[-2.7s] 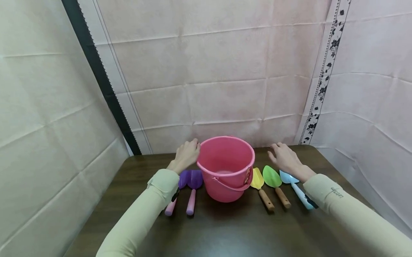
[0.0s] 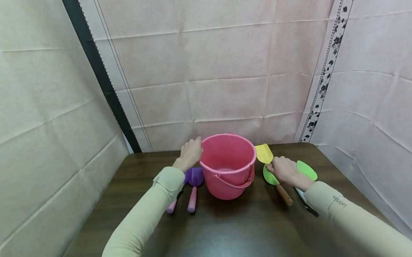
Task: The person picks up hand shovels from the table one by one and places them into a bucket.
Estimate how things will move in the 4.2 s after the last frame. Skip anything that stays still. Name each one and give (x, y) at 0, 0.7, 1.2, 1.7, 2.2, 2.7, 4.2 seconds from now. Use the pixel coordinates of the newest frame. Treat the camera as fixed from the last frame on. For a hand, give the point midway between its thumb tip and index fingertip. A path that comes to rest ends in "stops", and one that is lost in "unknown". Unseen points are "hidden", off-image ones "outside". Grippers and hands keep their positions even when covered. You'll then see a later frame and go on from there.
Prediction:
yellow shovel with wooden handle: (268, 162) (265, 147) (260, 138) (248, 139) (238, 146) (234, 152) (227, 160)
right hand: (272, 169) (267, 154) (263, 145) (253, 145) (244, 151) (240, 154) (230, 160)

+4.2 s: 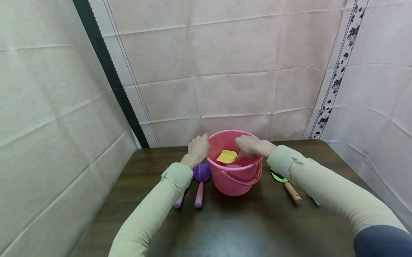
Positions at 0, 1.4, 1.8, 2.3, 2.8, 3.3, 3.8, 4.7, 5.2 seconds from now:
yellow shovel with wooden handle: (234, 157) (234, 163) (234, 163) stops
right hand: (237, 157) (236, 162) (237, 163) (236, 164) (237, 165) (238, 165) (238, 166) (237, 159) (245, 136)

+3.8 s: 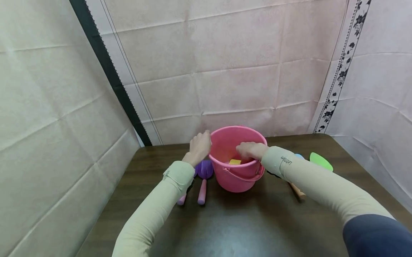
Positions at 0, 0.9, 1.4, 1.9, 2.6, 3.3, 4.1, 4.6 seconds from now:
green shovel with wooden handle: (295, 188) (295, 188) (295, 188) (295, 188) (295, 188) (286, 183) (286, 177) (286, 172)
right hand: (240, 163) (239, 156) (247, 132) (272, 136) (286, 169) (289, 183) (289, 176) (289, 170)

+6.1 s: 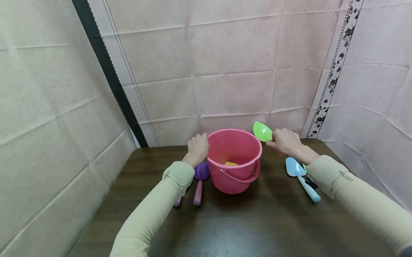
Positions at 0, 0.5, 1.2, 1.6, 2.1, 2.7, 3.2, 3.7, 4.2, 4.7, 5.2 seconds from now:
green shovel with wooden handle: (270, 140) (261, 137) (246, 144) (243, 149) (238, 152) (233, 156) (231, 160) (229, 162) (227, 163) stops
right hand: (271, 145) (262, 141) (249, 146) (246, 149) (238, 153) (232, 156) (231, 160) (229, 163) stops

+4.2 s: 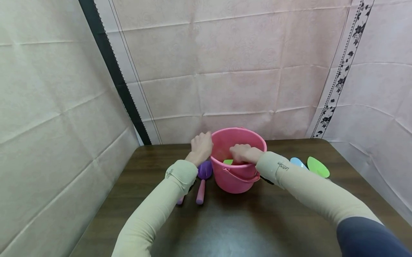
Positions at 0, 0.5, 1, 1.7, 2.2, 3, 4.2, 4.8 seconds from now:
light blue shovel: (298, 163) (298, 163) (298, 163) (298, 163) (298, 163) (298, 163) (301, 175) (296, 170)
right hand: (232, 162) (231, 163) (231, 164) (235, 147) (261, 131) (297, 174) (302, 182) (298, 173)

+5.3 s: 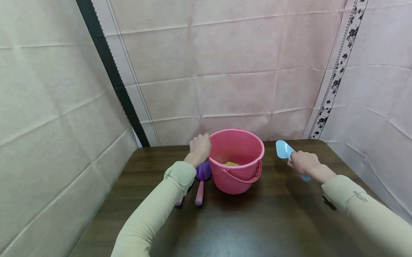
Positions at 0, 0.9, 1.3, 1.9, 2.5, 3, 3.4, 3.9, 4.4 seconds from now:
light blue shovel: (290, 157) (279, 141) (270, 137) (254, 139) (243, 147) (240, 151) (236, 156) (235, 159) (235, 162)
right hand: (292, 163) (282, 146) (273, 141) (257, 144) (241, 150) (238, 153) (236, 157) (237, 161) (237, 163)

